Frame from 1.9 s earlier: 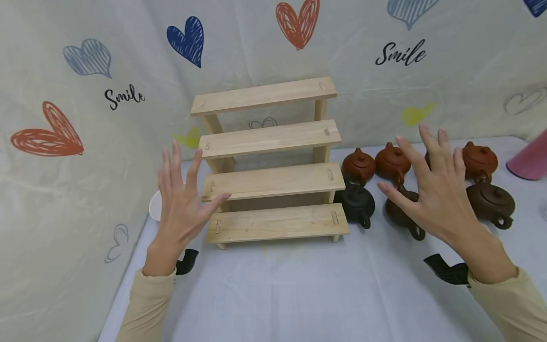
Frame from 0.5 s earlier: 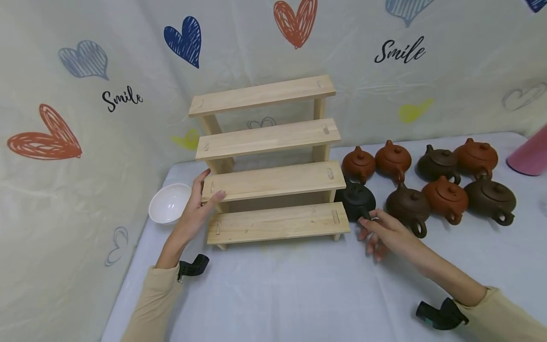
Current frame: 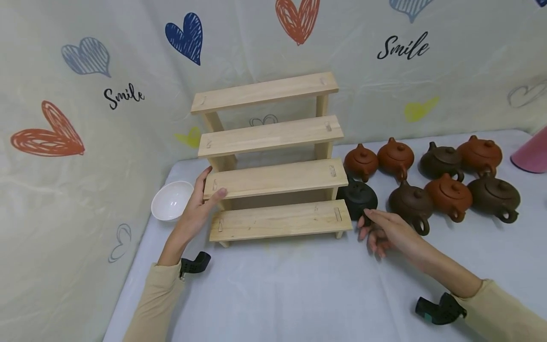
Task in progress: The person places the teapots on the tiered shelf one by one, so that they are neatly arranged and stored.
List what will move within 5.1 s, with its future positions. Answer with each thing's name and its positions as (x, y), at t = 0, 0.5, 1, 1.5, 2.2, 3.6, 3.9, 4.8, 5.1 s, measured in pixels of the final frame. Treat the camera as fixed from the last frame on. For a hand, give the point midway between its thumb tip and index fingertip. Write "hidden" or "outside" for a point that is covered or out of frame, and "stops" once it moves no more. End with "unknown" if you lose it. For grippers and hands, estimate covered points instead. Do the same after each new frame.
black clay teapot: (359, 199) (359, 198) (362, 199) (369, 193) (389, 149) (237, 81) (229, 82) (226, 86) (222, 85)
right hand: (368, 218) (368, 220) (373, 221) (386, 217) (419, 178) (259, 89) (247, 90) (234, 95) (220, 100)

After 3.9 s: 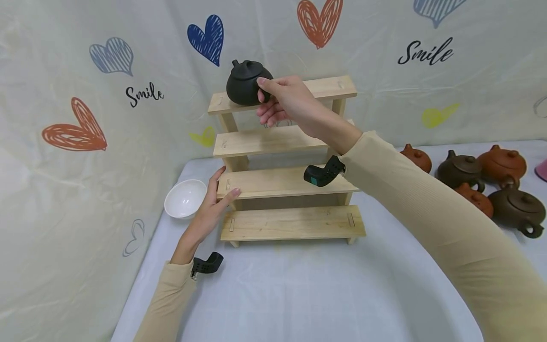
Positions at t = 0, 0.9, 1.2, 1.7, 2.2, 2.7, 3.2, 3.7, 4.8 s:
right hand: (267, 92) (252, 96) (238, 101) (238, 100) (236, 100) (251, 102) (328, 167) (428, 210) (448, 239)

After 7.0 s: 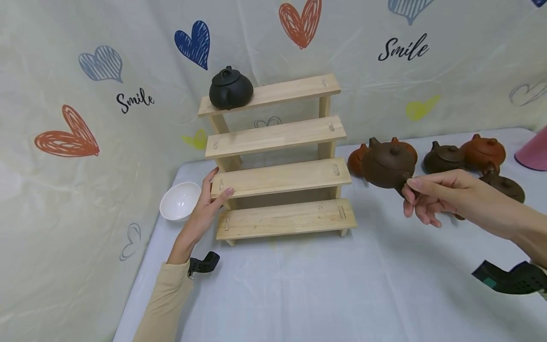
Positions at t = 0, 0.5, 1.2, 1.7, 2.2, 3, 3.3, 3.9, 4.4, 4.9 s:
round brown clay teapot: (388, 164) (323, 119) (298, 75) (292, 76) stops
right hand: (418, 196) (355, 144) (313, 88) (303, 88) (298, 91) (324, 105) (348, 138) (417, 192) unknown

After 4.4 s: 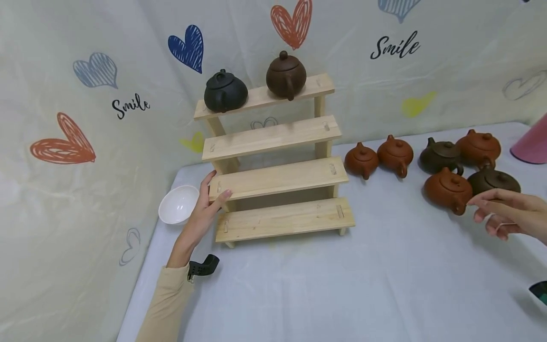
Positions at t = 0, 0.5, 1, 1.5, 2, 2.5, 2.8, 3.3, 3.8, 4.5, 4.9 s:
red clay teapot: (448, 190) (448, 190) (448, 190) (448, 191) (410, 177) (317, 157) (263, 148) (243, 131) (241, 135) (238, 134) (236, 133)

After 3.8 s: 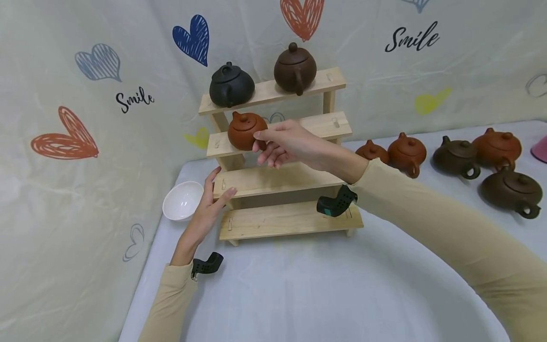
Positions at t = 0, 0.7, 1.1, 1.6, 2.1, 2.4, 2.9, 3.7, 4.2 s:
right hand: (263, 143) (249, 146) (241, 147) (251, 147) (310, 171) (376, 159) (399, 166) (374, 172) (376, 172)

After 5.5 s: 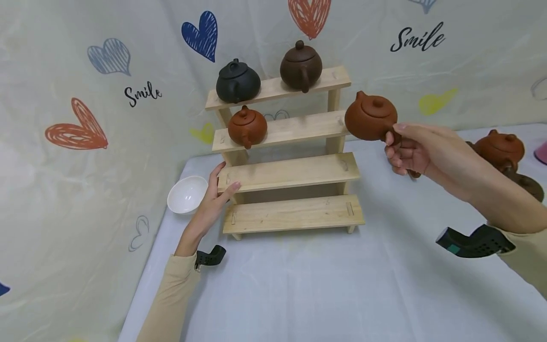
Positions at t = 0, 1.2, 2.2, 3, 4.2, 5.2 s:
red clay teapot: (371, 117) (311, 115) (305, 115) stops
right hand: (397, 138) (329, 129) (312, 132) (426, 144) (421, 171) (410, 168)

